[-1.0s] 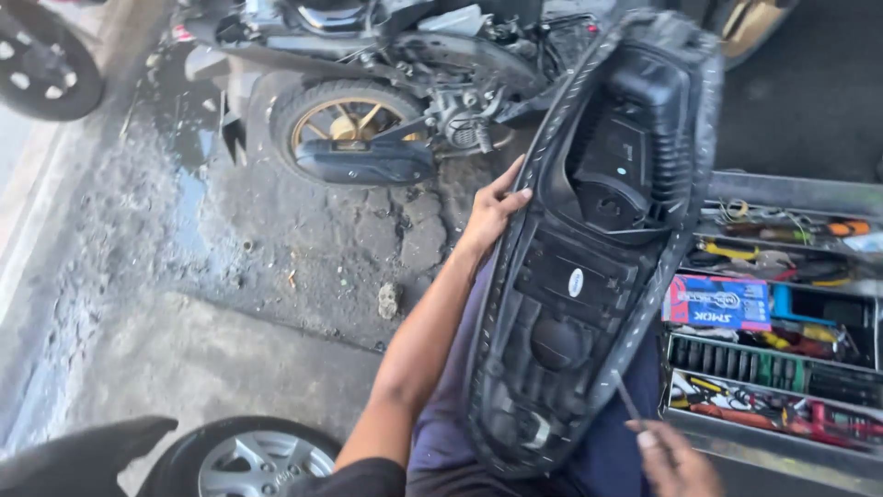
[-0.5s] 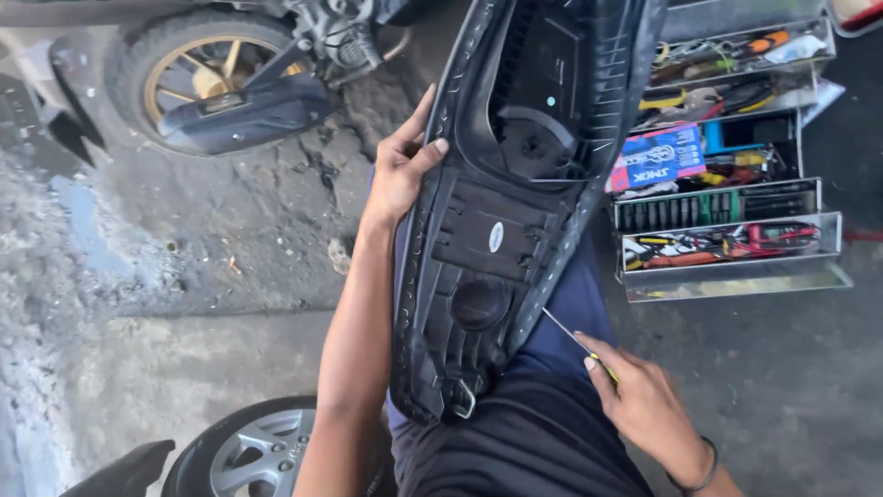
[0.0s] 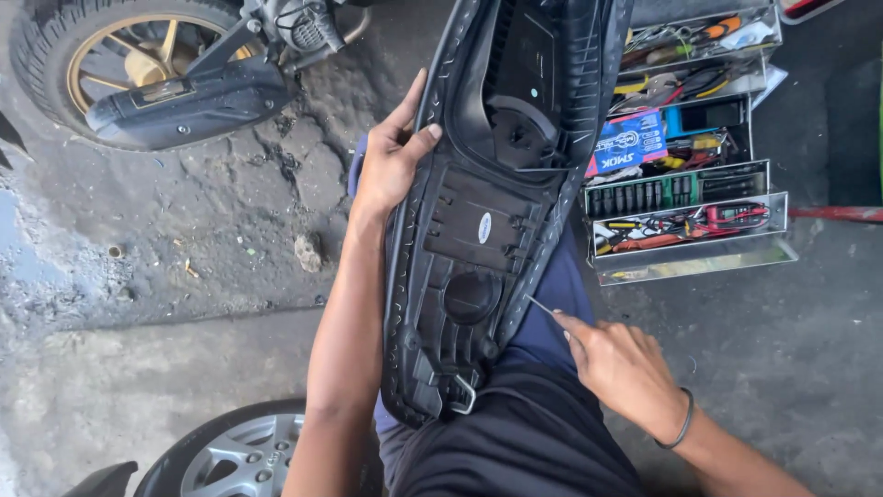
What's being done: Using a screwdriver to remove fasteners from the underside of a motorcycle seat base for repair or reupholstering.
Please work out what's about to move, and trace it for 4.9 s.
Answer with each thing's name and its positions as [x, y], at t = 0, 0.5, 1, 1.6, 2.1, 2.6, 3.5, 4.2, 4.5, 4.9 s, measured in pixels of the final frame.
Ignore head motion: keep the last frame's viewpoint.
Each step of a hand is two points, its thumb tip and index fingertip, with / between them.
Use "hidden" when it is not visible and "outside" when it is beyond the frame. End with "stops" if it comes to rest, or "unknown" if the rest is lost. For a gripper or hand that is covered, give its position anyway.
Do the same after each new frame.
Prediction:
yellow and black screwdriver: [563, 322] [555, 310] [564, 315] [574, 321] [559, 295] [576, 313] [576, 290] [583, 285] [581, 271] [564, 255]
left hand: [438, 127]/[422, 73] [440, 130]/[429, 76] [438, 131]/[423, 77] [432, 129]/[420, 80] [437, 127]/[426, 73] [426, 127]/[414, 78] [427, 127]/[416, 76] [417, 129]/[405, 80] [426, 128]/[414, 77] [428, 129]/[416, 75]
right hand: [576, 340]/[558, 312] [570, 329]/[550, 313] [563, 321]/[550, 309] [577, 335]/[564, 319] [563, 304]/[556, 299] [581, 320]/[565, 309] [579, 300]/[571, 297] [584, 297]/[569, 285] [584, 281]/[575, 279] [565, 263]/[568, 265]

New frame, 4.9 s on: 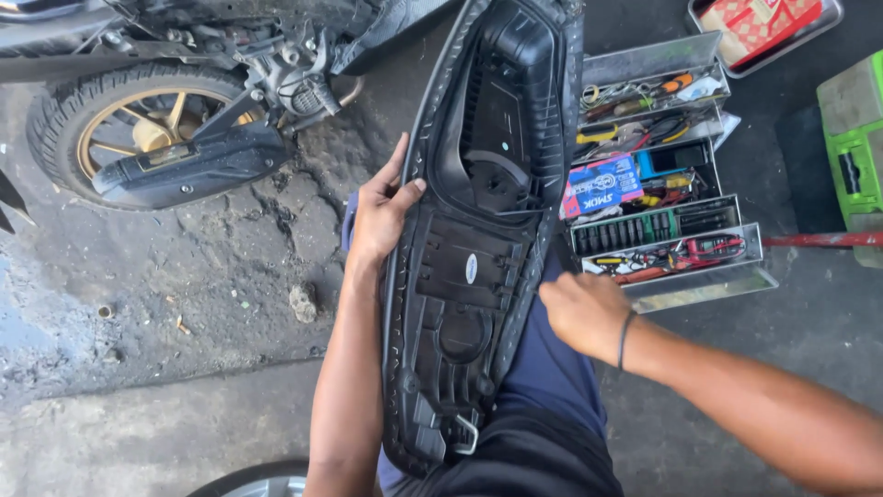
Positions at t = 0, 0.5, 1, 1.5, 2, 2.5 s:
yellow and black screwdriver: [556, 291] [574, 311] [570, 287] [577, 297] [579, 285] [572, 274]
right hand: [557, 299]/[560, 301] [577, 315]/[564, 306] [575, 293]/[572, 301] [579, 303]/[567, 291] [580, 292]/[568, 286] [571, 283]/[563, 284]

